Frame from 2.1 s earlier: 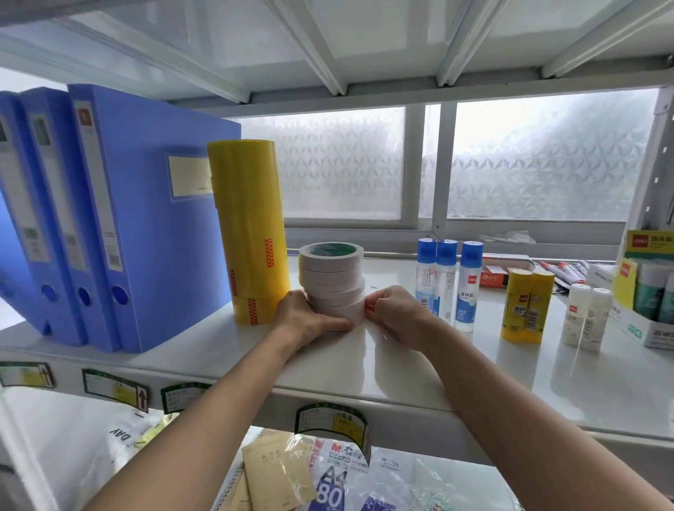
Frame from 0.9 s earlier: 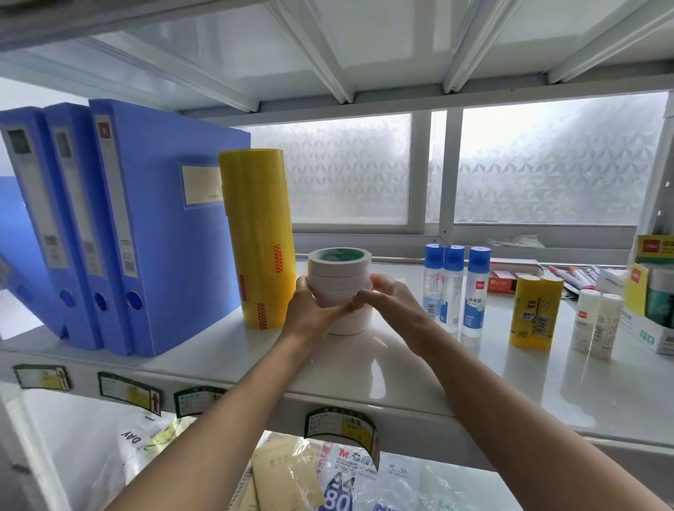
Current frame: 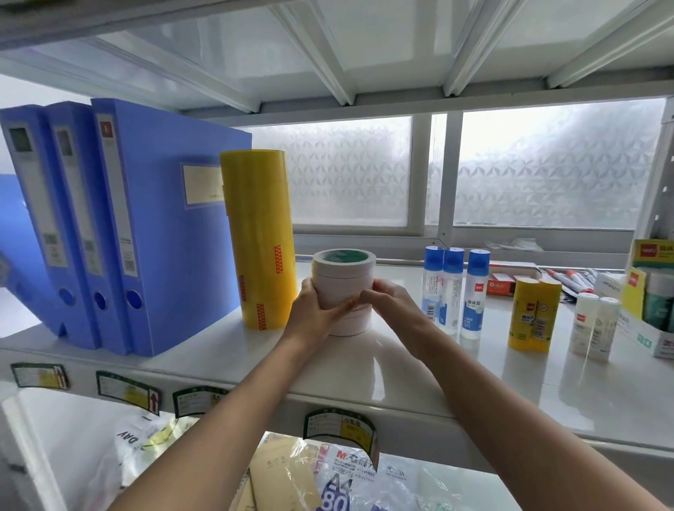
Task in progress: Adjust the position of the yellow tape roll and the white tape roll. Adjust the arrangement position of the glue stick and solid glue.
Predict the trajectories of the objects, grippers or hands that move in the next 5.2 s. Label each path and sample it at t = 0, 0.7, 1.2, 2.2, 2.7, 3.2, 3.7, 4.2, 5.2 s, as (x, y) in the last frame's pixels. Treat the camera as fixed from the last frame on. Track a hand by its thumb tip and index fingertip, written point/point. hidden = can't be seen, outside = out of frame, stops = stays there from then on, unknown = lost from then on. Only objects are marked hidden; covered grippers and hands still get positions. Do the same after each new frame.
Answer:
left hand: (361, 297)/(327, 278) (359, 298)/(323, 279) (359, 294)/(325, 278) (359, 288)/(317, 269) (357, 281)/(322, 261) (351, 275)/(323, 257) (354, 274)/(320, 257) (354, 276)/(323, 254) (432, 316)/(414, 287)
right hand: (356, 296)/(353, 284) (348, 298)/(351, 287) (351, 296)/(352, 286) (350, 287)/(361, 267) (345, 284)/(356, 260) (345, 280)/(363, 253) (345, 278)/(371, 250) (345, 279)/(365, 250) (442, 302)/(487, 245)

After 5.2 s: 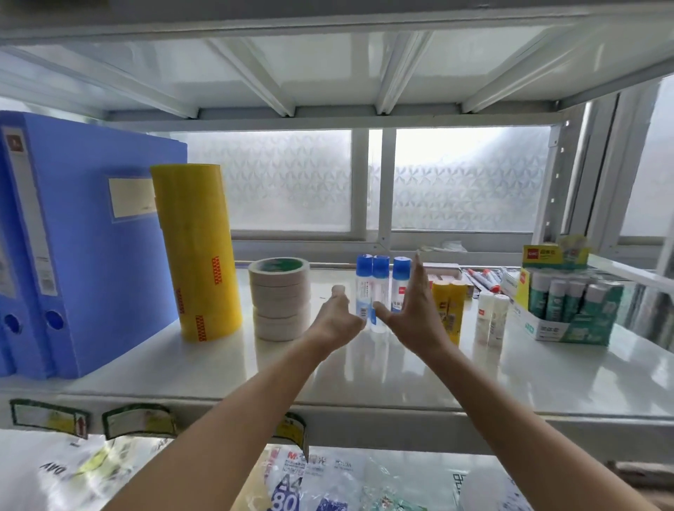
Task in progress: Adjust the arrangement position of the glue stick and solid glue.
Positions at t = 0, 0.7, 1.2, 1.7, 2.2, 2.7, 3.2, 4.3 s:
blue-capped glue bottle: (364, 290) (346, 290) (335, 291) stops
blue-capped glue bottle: (380, 293) (362, 288) (356, 289) stops
blue-capped glue bottle: (400, 292) (378, 290) stops
left hand: (364, 318)/(349, 292) (352, 314)/(344, 300) (344, 316)/(334, 297) (348, 317)/(337, 296) (356, 319)/(348, 295) (355, 317)/(345, 294) (352, 314)/(344, 290) (346, 319)/(340, 295)
right hand: (371, 305)/(408, 253) (358, 315)/(363, 302) (352, 315)/(357, 302) (352, 313)/(357, 304) (356, 314)/(356, 300) (356, 317)/(356, 304) (354, 316)/(360, 299) (363, 322)/(366, 299)

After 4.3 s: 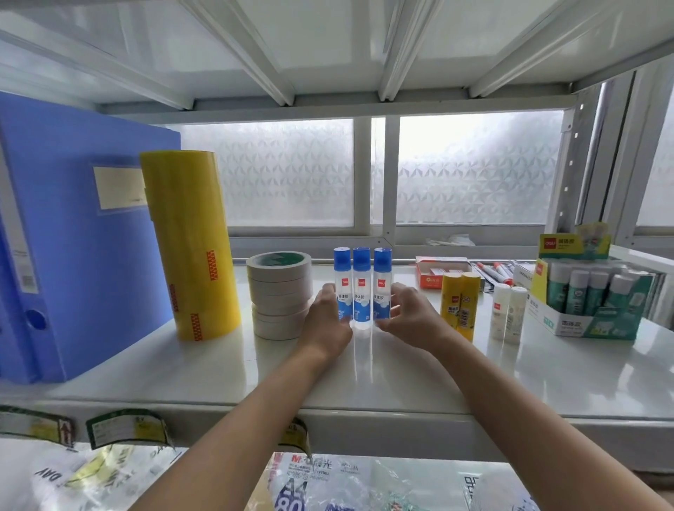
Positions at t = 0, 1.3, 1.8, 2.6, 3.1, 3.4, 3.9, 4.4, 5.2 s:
yellow glue stick: (451, 303) (451, 303) (438, 302) (421, 300) (420, 300) (414, 300) stops
yellow glue stick: (468, 307) (468, 307) (455, 303) (440, 301) (439, 301) (431, 301) stops
left hand: (350, 315)/(344, 290) (459, 337)/(438, 324) (454, 322)/(437, 311) (428, 314)/(414, 299) (427, 315)/(414, 298) (424, 315)/(408, 296) (419, 313)/(407, 299) (419, 337)/(416, 325) (494, 319)/(484, 311)
right hand: (369, 318)/(371, 294) (482, 342)/(490, 323) (445, 318)/(456, 319) (427, 331)/(428, 310) (424, 325)/(434, 307) (423, 323)/(424, 304) (422, 316)/(425, 301) (447, 340)/(452, 325) (496, 333)/(508, 334)

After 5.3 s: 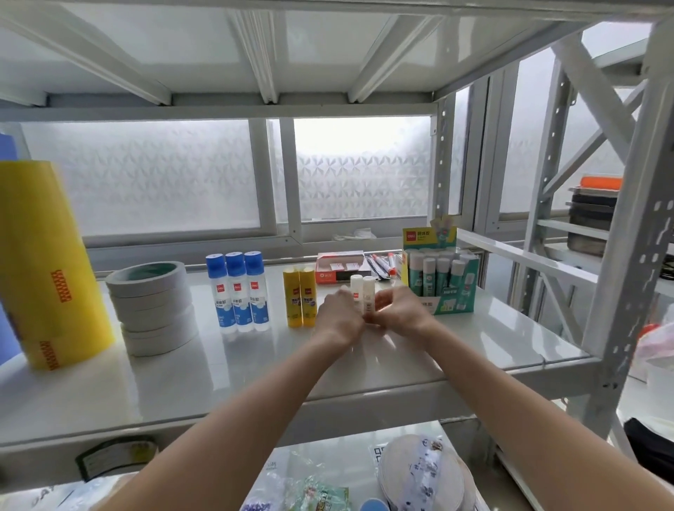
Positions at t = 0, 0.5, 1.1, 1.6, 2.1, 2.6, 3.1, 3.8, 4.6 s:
small white glue stick: (357, 296) (342, 298) stops
small white glue stick: (369, 298) (355, 299) (350, 300) (348, 300) (352, 294) stops
green and yellow glue stick display box: (438, 274) (438, 274) (438, 274) (438, 274) (438, 274) (438, 273) (417, 281) stops
left hand: (357, 307)/(354, 301) (346, 307)/(343, 301) (344, 311)/(336, 298) (338, 312)/(332, 297) (385, 320)/(381, 311) (416, 298)/(419, 293) (394, 303)/(395, 302) (401, 289)/(402, 287) (405, 288)/(415, 262)
right hand: (363, 321)/(363, 316) (341, 318)/(349, 306) (344, 314)/(346, 308) (349, 313)/(348, 313) (423, 309)/(427, 313) (453, 290)/(463, 291) (435, 292)/(441, 300) stops

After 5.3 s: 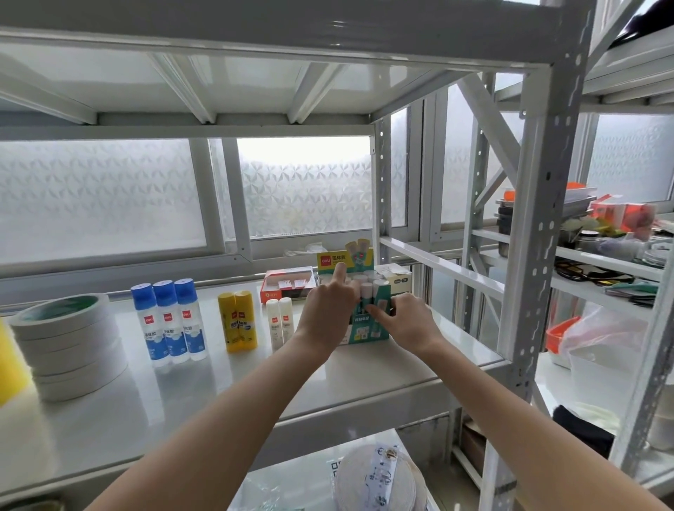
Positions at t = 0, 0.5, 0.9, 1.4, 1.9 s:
left hand: (338, 311)/(344, 302) (339, 311)/(344, 283) (344, 313)/(344, 299) (330, 322)/(333, 315) (332, 327)/(334, 316)

